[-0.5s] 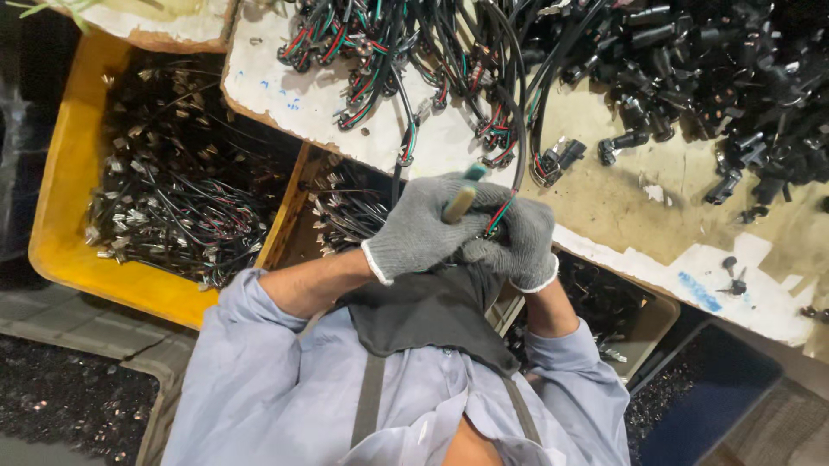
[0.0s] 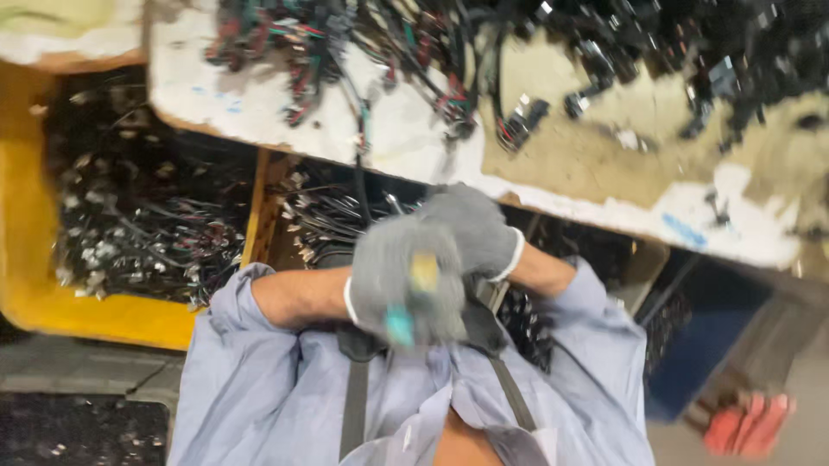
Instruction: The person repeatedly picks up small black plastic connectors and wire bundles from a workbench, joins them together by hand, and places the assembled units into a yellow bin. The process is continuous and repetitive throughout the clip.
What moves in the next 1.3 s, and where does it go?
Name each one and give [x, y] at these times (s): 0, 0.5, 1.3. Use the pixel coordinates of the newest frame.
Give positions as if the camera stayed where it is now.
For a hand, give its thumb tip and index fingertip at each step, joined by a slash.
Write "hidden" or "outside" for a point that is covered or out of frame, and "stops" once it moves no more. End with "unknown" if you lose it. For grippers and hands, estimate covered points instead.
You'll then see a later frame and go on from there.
teal-handled pliers: [412, 298] [443, 130] [409, 131]
black cable with red and green wires: [449, 175] [445, 106] [444, 104]
black plastic connector: [525, 119] [525, 119] [512, 189]
left hand: [439, 329]/[456, 304] [454, 151]/[434, 143] [403, 152]/[407, 138]
right hand: [416, 261]/[417, 227] [459, 194]/[474, 174] [494, 173]/[513, 167]

